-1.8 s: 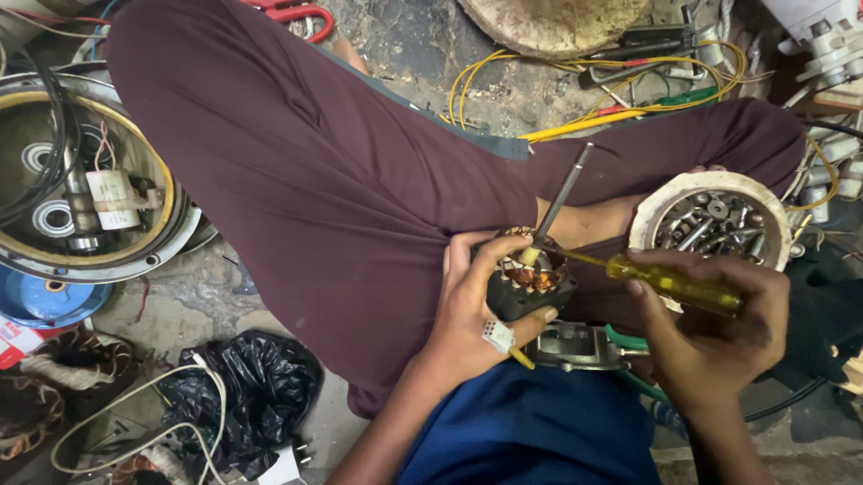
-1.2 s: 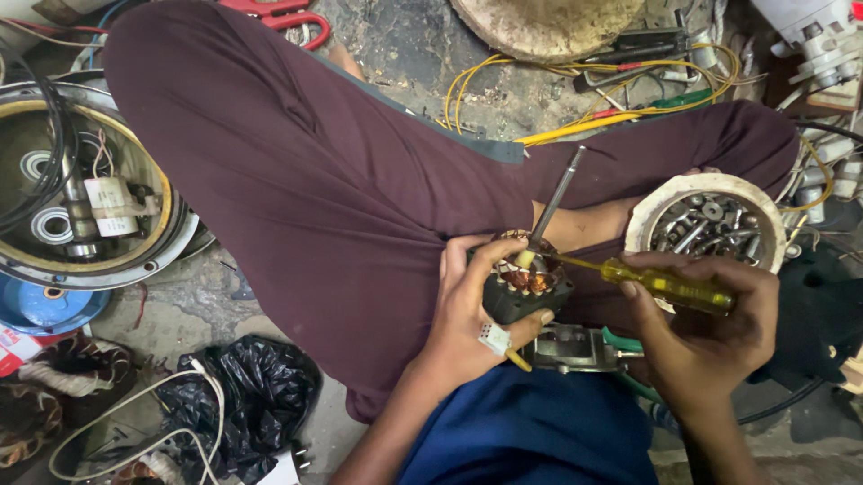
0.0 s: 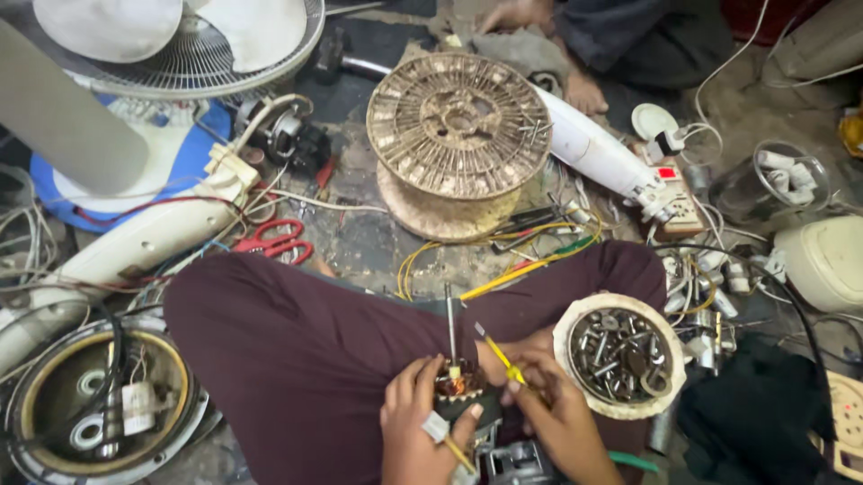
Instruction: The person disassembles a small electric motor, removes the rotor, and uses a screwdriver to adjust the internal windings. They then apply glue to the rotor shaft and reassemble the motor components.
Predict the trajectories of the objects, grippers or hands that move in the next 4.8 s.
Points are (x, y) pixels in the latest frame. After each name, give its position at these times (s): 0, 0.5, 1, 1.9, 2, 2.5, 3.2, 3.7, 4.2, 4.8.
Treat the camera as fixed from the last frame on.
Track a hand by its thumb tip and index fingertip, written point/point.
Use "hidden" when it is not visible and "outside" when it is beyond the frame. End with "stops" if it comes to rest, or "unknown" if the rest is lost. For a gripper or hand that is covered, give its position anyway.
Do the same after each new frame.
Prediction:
yellow-handled screwdriver: (518, 379) (505, 394) (509, 392) (532, 393) (529, 389) (536, 390) (519, 370) (514, 385) stops
left hand: (478, 409)/(439, 352) (472, 402)/(438, 341) (440, 357)/(443, 329) (452, 368)/(459, 336) (451, 367)/(459, 337) (446, 367)/(460, 337) (437, 357)/(456, 337) (434, 354)/(455, 336) (435, 345)/(460, 336) (441, 351)/(465, 342)
right hand: (513, 388)/(511, 356) (500, 404)/(488, 372) (506, 405)/(495, 375) (531, 407)/(520, 384) (532, 405)/(523, 384) (538, 407)/(527, 384) (511, 385)/(500, 374) (506, 395)/(498, 367) (503, 395)/(484, 369) (506, 391)/(492, 373)

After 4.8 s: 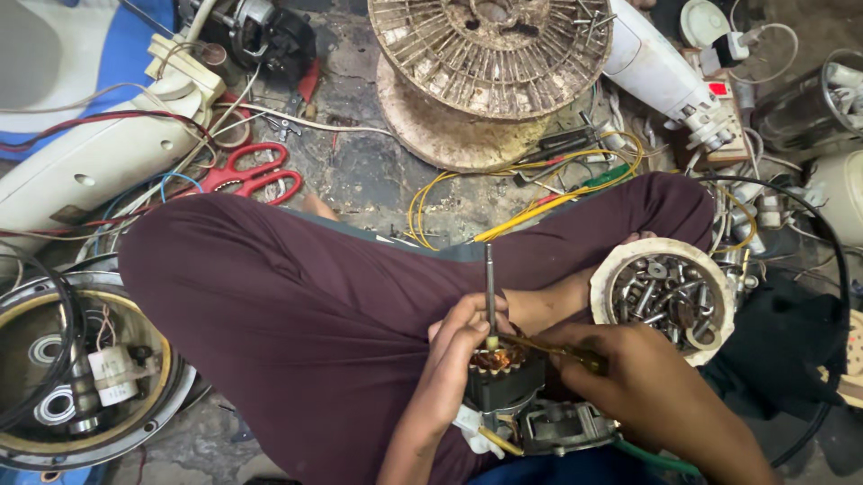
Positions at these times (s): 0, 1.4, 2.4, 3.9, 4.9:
yellow-handled screwdriver: (566, 354) (569, 346) (561, 338) (657, 343) (618, 321)
motor rotor with steel shaft: (492, 341) (489, 338) (481, 332) (492, 318) (492, 318)
motor stator with copper windings: (503, 377) (501, 372) (496, 363) (485, 342) (485, 342)
left hand: (478, 321)/(504, 307) (472, 317)/(499, 304) (468, 314)/(491, 299) (535, 407)/(564, 295) (589, 416)/(549, 323)
right hand: (559, 368)/(537, 344) (562, 362)/(552, 342) (551, 353)/(544, 338) (599, 355)/(599, 336) (573, 343)/(563, 308)

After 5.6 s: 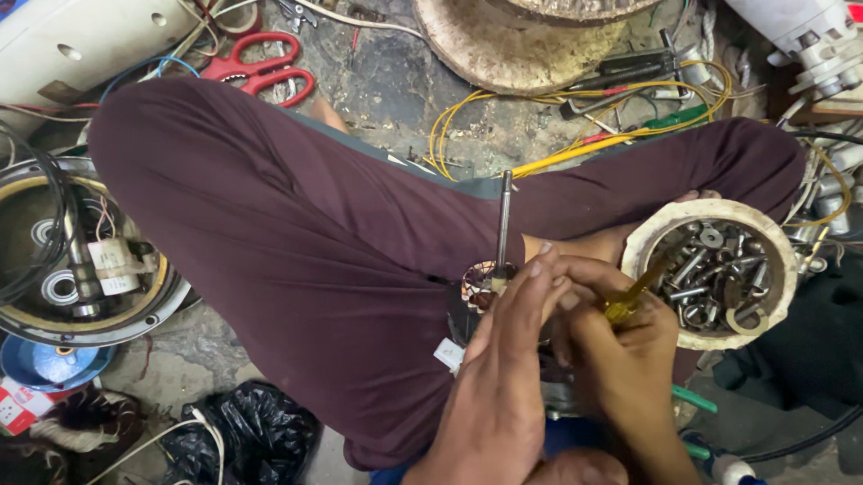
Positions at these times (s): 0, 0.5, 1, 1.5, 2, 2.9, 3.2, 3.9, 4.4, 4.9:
yellow-handled screwdriver: (622, 309) (616, 302) (583, 310) (574, 304) (577, 312) (555, 279) (569, 308) (563, 312) (560, 310) (578, 308)
motor rotor with steel shaft: (498, 283) (498, 283) (477, 276) (470, 280) (467, 277) stops
motor stator with copper windings: (476, 307) (476, 307) (482, 311) (487, 311) (487, 310) (491, 307) (492, 308) (494, 307) (498, 307) (490, 315)
left hand: (626, 469)/(527, 274) (525, 355)/(478, 236) (507, 317)/(454, 233) (512, 311)/(473, 244) (516, 301)/(471, 249) (516, 296)/(454, 223) (515, 299)/(451, 219) (517, 300)/(460, 221) (521, 305)/(465, 220) (481, 208)/(492, 181)
right hand: (565, 299)/(554, 264) (572, 304)/(551, 273) (592, 328)/(578, 287) (577, 316)/(556, 288) (590, 323)/(568, 296) (538, 287)/(530, 265) (574, 317)/(562, 287) (569, 320)/(561, 297) (566, 316)/(561, 287) (590, 314)/(575, 296)

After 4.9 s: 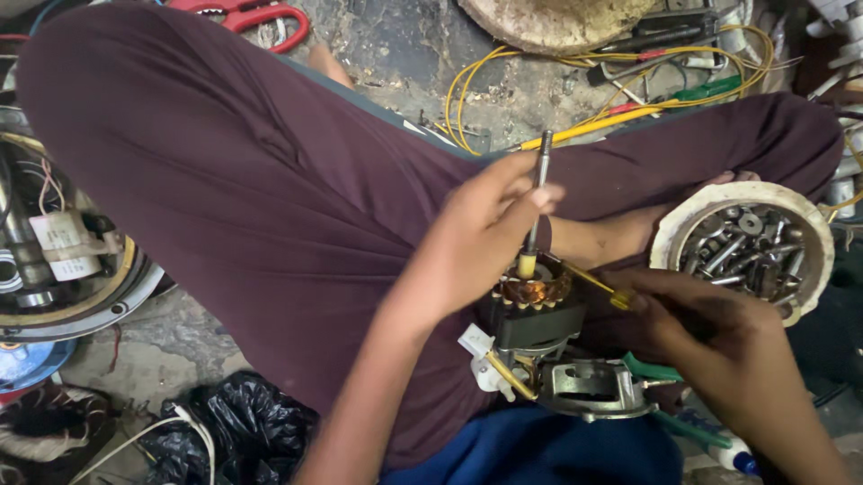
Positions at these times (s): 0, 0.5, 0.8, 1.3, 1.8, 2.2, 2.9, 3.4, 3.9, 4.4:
yellow-handled screwdriver: (628, 302) (628, 304) (621, 301) (613, 294) (622, 286) (605, 289) (615, 296) (616, 295) (590, 297) (575, 302)
left hand: (539, 189)/(550, 157) (555, 179)/(568, 170) (550, 159)/(577, 159) (553, 147)/(578, 159) (548, 137)/(589, 154) (551, 131)/(589, 147) (536, 122)/(580, 153) (544, 125)/(580, 156) (538, 121)/(571, 153) (533, 119)/(571, 147)
right hand: (644, 310)/(624, 289) (633, 308)/(618, 284) (632, 314)/(614, 287) (614, 321)/(611, 285) (613, 303)/(602, 268) (611, 319)/(591, 277) (615, 319)/(597, 281) (617, 319)/(613, 285) (588, 323)/(574, 272) (579, 320)/(568, 272)

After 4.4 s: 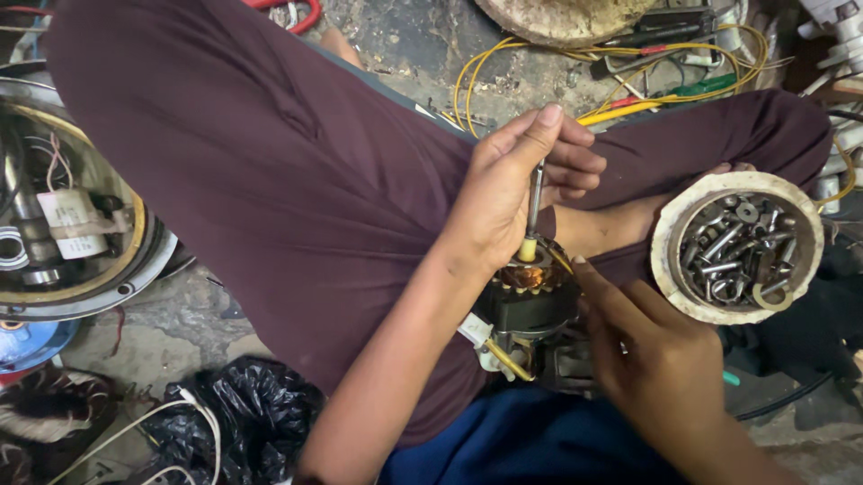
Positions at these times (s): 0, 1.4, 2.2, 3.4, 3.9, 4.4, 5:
yellow-handled screwdriver: (583, 288) (593, 278) (609, 282) (580, 280) (662, 312) (631, 293) (618, 284)
motor rotor with steel shaft: (527, 249) (525, 244) (533, 246) (527, 243) (526, 247) (536, 246) (538, 215)
left hand: (545, 109)/(580, 137) (547, 124)/(566, 123) (549, 124)/(575, 125) (550, 120)/(570, 121) (524, 220)/(530, 198) (534, 229)/(541, 204) (548, 151)/(561, 150)
right hand: (586, 307)/(577, 259) (588, 294)/(584, 255) (604, 296)/(600, 260) (580, 301)/(574, 261) (658, 329)/(666, 294) (614, 303)/(620, 272) (525, 323)/(542, 233)

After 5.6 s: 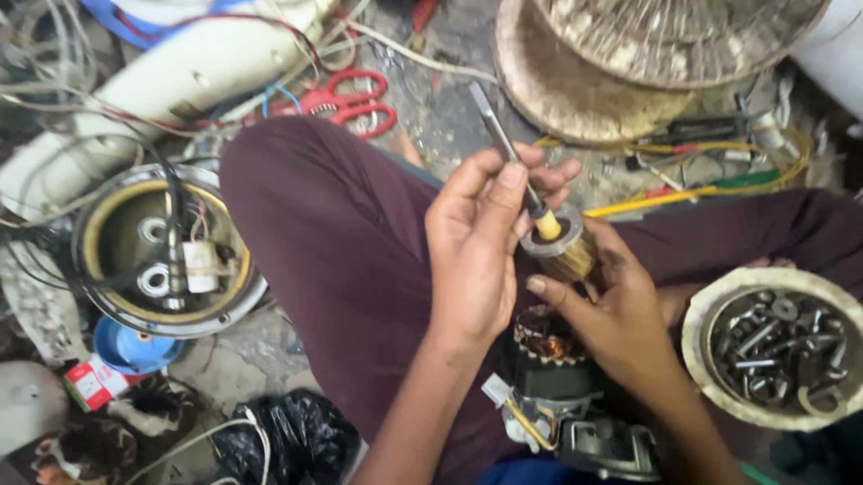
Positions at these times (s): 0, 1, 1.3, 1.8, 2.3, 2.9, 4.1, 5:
motor rotor with steel shaft: (547, 225) (453, 264) (453, 266) (452, 263) (453, 257) (454, 254) (474, 239) (474, 253)
left hand: (512, 171)/(533, 156) (432, 309)/(429, 258) (432, 304)/(428, 260) (428, 299)/(423, 261) (432, 296)/(425, 255) (434, 293)/(425, 248) (438, 266)/(446, 240) (437, 260)/(439, 219)
right hand: (538, 286)/(556, 223) (479, 283)/(470, 242) (476, 274)/(463, 245) (481, 270)/(468, 245) (476, 265)/(466, 237) (474, 262)/(466, 237) (491, 269)/(484, 262) (493, 260)/(481, 234)

